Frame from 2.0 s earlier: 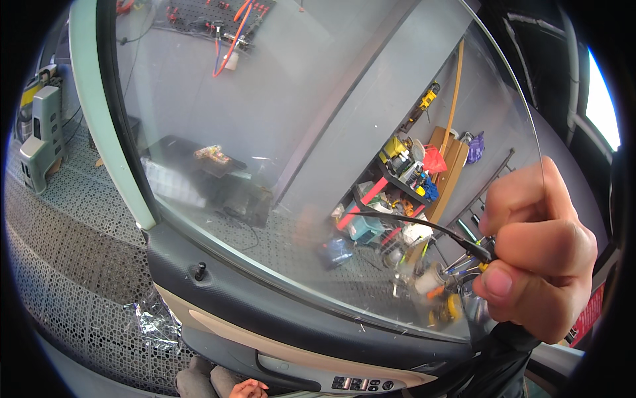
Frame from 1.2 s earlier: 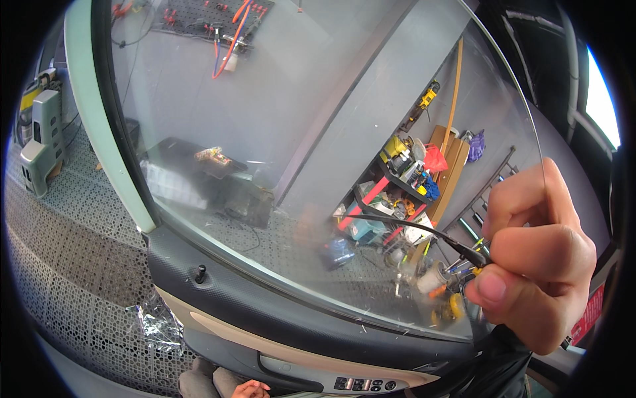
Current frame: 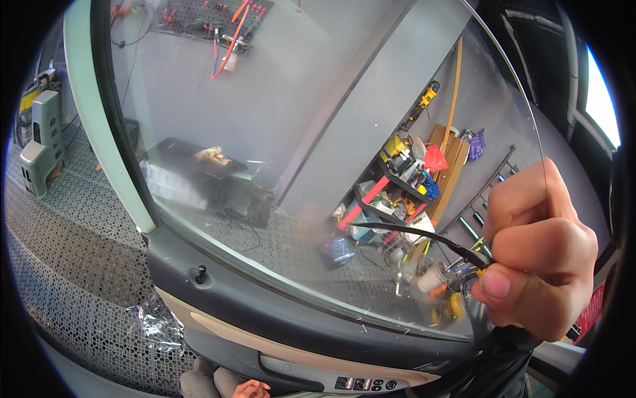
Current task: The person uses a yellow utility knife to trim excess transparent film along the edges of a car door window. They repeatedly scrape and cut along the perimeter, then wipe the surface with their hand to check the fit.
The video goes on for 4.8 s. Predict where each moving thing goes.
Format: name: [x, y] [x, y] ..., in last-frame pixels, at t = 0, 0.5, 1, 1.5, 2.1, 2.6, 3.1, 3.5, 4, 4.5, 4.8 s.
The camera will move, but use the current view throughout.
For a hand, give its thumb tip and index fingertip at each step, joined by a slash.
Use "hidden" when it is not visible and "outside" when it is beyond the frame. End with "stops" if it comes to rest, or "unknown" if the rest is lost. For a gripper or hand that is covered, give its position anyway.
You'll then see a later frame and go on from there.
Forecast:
yellow and black utility knife: [481, 264] [496, 260] [472, 268] [473, 268] [484, 262] [475, 256] [476, 265] [473, 254] [465, 261] [461, 277] [484, 259]
right hand: [471, 285]/[481, 298] [464, 297]/[501, 286] [473, 296]/[488, 295] [474, 290]/[484, 285] [451, 306]/[487, 285] [457, 275]/[478, 285] [463, 284]/[483, 289] [461, 278]/[480, 284] [458, 293]/[471, 286] [455, 304]/[472, 287] [462, 311]/[486, 285]

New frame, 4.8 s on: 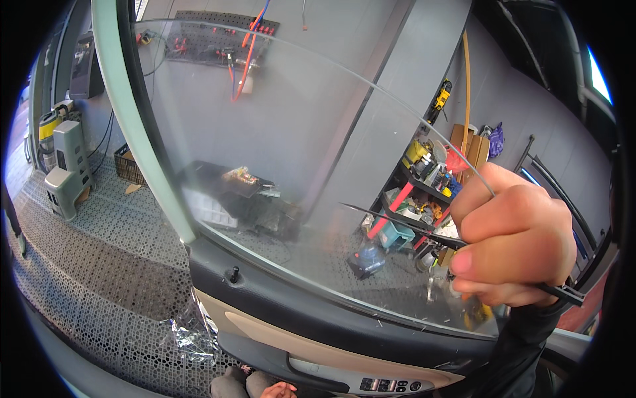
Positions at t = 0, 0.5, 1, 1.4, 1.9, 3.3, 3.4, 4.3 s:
yellow and black utility knife: [459, 246] [443, 245] [440, 252] [447, 243] [434, 249] [374, 121] [363, 85] [301, 83]
right hand: [447, 294]/[458, 267] [439, 281]/[446, 265] [441, 289]/[450, 270] [435, 297]/[446, 261] [442, 288]/[438, 263] [373, 169]/[322, 104] [359, 131]/[300, 70] [301, 87]/[220, 51]

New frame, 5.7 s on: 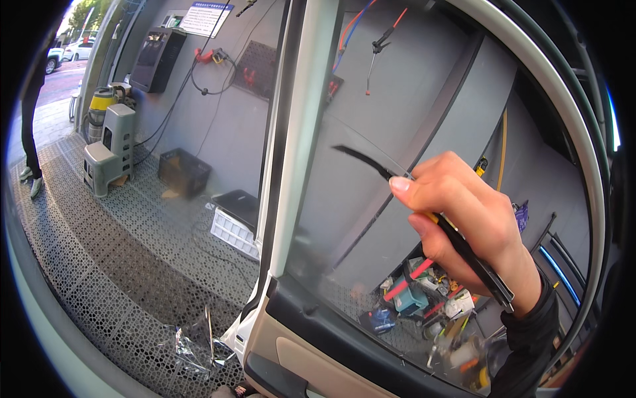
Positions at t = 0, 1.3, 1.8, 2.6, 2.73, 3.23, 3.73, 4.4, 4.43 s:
yellow and black utility knife: [437, 219] [431, 222] [441, 230] outside outside outside outside [322, 397] [323, 393]
car door with window: [366, 358] [366, 358] [366, 358] [366, 358] [366, 358] [366, 358] [366, 358] [396, 311] [394, 305]
left hand: outside outside outside outside outside [225, 353]/[231, 351] outside/[268, 377] [328, 341]/[324, 318] [330, 339]/[326, 315]
right hand: [428, 218]/[405, 194] [424, 233]/[405, 215] [448, 252]/[424, 217] outside outside outside outside [322, 391]/outside [324, 386]/outside

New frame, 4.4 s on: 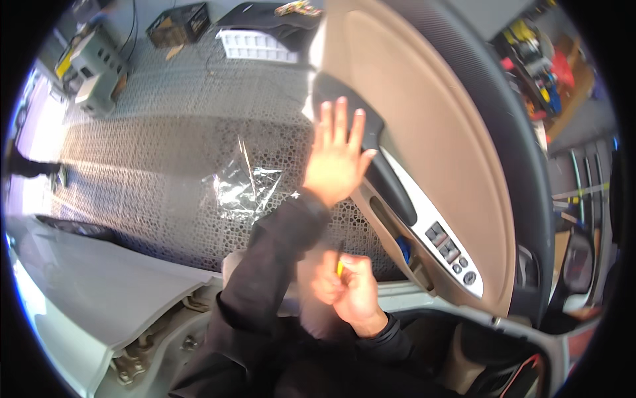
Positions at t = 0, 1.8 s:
left hand: [368, 155]/[357, 114] [50, 153]/[55, 156]

